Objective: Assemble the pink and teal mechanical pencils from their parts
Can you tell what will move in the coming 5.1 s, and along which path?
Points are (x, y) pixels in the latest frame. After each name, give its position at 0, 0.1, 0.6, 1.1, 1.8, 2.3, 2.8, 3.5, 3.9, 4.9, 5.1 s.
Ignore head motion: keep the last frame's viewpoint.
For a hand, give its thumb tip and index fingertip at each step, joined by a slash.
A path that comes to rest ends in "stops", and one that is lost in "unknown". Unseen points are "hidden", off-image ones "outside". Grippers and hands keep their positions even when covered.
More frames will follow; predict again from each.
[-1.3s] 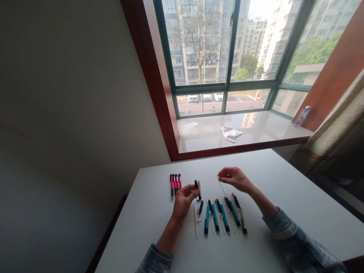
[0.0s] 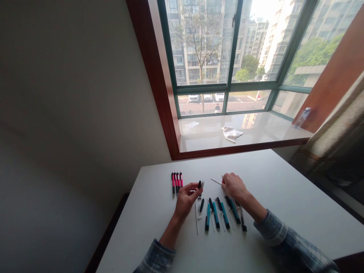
black pen grip section: (200, 184) (200, 185) (199, 184) (198, 185) (194, 182) (199, 185) (200, 186) (213, 174) (220, 171) (212, 182) (210, 183)
thin white refill: (217, 182) (218, 181) (209, 166) (203, 181) (196, 177) (207, 179) (208, 180) (209, 183) (205, 178) (205, 185) hidden
left hand: (204, 188)/(204, 186) (204, 188)/(204, 186) (203, 188)/(203, 185) (202, 188)/(203, 185) (199, 186)/(199, 182) (200, 188)/(202, 184) (201, 188)/(202, 185) (202, 190)/(203, 188) (196, 187)/(198, 185) (200, 189)/(202, 187) (200, 188)/(203, 186)
right hand: (224, 184)/(224, 186) (223, 184)/(223, 186) (208, 173)/(208, 170) (214, 171)/(213, 169) (231, 165)/(230, 165) (218, 171)/(219, 168) (213, 178)/(212, 171) (216, 174)/(215, 172) (218, 174)/(216, 168) (212, 184)/(211, 181) (211, 184)/(211, 183)

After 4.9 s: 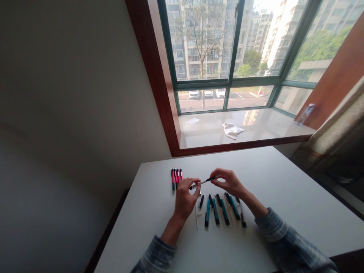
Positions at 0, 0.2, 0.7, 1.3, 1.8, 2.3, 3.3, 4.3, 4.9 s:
black pen grip section: (211, 179) (209, 179) (209, 178) (209, 181) (209, 181) (210, 181) (209, 186) (185, 187) (181, 188)
white pen barrel with black clip: (197, 184) (198, 184) (197, 183) (199, 185) (198, 184) (199, 184) (201, 184) (182, 178) (181, 177)
left hand: (199, 185)/(201, 183) (199, 185)/(202, 183) (198, 185)/(201, 182) (199, 186)/(202, 184) (199, 185)/(202, 184) (199, 186)/(202, 184) (199, 184)/(202, 182) (170, 176)/(172, 172) (172, 178)/(174, 173)
right hand: (211, 181)/(210, 178) (210, 180)/(210, 180) (211, 180)/(210, 177) (211, 180)/(213, 183) (210, 182)/(211, 182) (211, 182)/(212, 182) (214, 187)/(210, 186) (187, 197)/(183, 192) (182, 196)/(181, 192)

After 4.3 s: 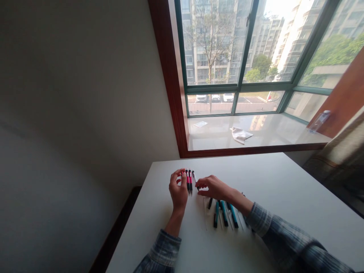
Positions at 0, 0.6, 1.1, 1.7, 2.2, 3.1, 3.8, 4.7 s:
black pen grip section: (210, 203) (210, 203) (210, 203) (210, 203) (211, 201) (204, 179) (200, 177) (204, 177)
silver cone tip: (208, 194) (208, 194) (208, 194) (208, 194) (208, 194) (208, 194) (208, 194) (214, 177)
left hand: (184, 174)/(185, 170) (185, 175)/(187, 171) (193, 177)/(195, 174) (196, 178)/(199, 176) (196, 179)/(201, 177) (205, 180)/(204, 179) (202, 180)/(199, 178) (205, 178)/(202, 177)
right hand: (198, 194)/(195, 189) (193, 194)/(192, 189) (211, 192)/(208, 186) (209, 195)/(206, 192) (213, 201)/(210, 198) (212, 182)/(211, 181) (215, 191)/(214, 193) (215, 178)/(213, 177)

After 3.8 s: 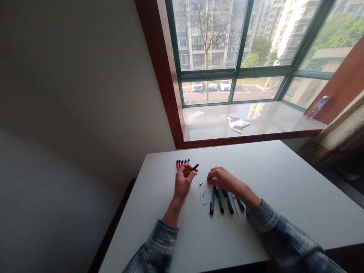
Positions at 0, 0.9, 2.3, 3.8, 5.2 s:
black pen grip section: (195, 168) (199, 167) (202, 170) (199, 172) (198, 177)
teal pen barrel with black clip: (212, 202) (212, 202) (212, 202) (212, 202) (203, 193)
silver cone tip: (201, 184) (208, 167) (208, 169) hidden hidden
left hand: (196, 171)/(192, 170) (199, 170)/(196, 168) (203, 172)/(200, 170) (203, 174)/(202, 170) (202, 186)/(204, 189)
right hand: (210, 181)/(209, 183) (209, 168)/(208, 168) (208, 167)/(208, 168) (205, 167)/(204, 181) (206, 206)/(198, 183)

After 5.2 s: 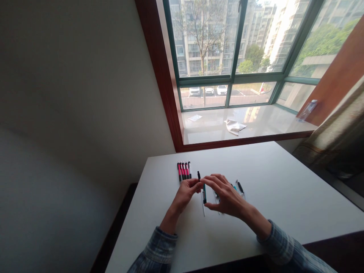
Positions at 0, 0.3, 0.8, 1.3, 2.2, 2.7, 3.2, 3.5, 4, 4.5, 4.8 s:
black pen grip section: (199, 176) (195, 177) (185, 172) (196, 177) (193, 175) (184, 171) (193, 175) (197, 178) (193, 175) (186, 173) (194, 177)
teal pen barrel with black clip: (204, 192) (202, 190) (194, 180) (199, 184) (197, 182) (188, 177) (195, 178) (200, 180) (196, 182) (192, 180) (197, 188)
thin white refill: (203, 203) (203, 203) (203, 203) (203, 203) (203, 203) (193, 206) (205, 179) (211, 169) (196, 170) (189, 166) (200, 170)
small metal spring: (204, 195) (204, 195) (204, 195) (204, 195) (204, 195) (204, 195) (204, 195) (204, 195) (204, 195) (203, 195) (208, 185)
left hand: (204, 183)/(205, 187) (201, 182)/(203, 183) (192, 175)/(193, 173) (202, 183)/(203, 178) (199, 179)/(199, 176) (189, 174)/(188, 173) (194, 177)/(193, 174) (200, 181)/(200, 178) (197, 178)/(197, 175) (192, 176)/(192, 173) (200, 182)/(201, 179)
right hand: (208, 203)/(200, 181) (207, 197)/(203, 182) (204, 203)/(199, 206) (205, 174)/(202, 170) (201, 176)/(202, 174) (203, 208)/(202, 210) (212, 190)/(208, 187) (206, 176)/(208, 177) (204, 181)/(203, 179) (203, 196)/(202, 200) (210, 172)/(208, 171)

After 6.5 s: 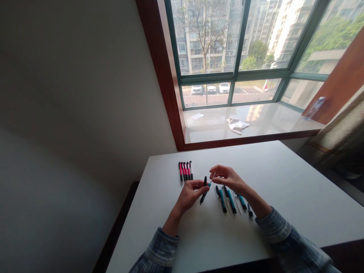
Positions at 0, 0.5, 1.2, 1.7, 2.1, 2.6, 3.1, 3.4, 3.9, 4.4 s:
black pen grip section: (205, 181) (211, 176) (219, 169) (219, 169) (211, 176) (210, 178) stops
teal pen barrel with black clip: (205, 193) (204, 193) (193, 179) (193, 179) (197, 181) stops
left hand: (211, 188)/(213, 187) (211, 188)/(212, 188) (199, 178)/(199, 176) (199, 178)/(200, 176) (203, 180)/(203, 178) (204, 182)/(205, 181) stops
right hand: (212, 181)/(209, 174) (213, 177)/(211, 175) (218, 172)/(215, 168) (219, 172)/(216, 169) (212, 178)/(210, 175) (211, 180)/(209, 178) (212, 178)/(213, 179) (213, 178)/(212, 178) (212, 179)/(213, 180) (211, 179)/(214, 181)

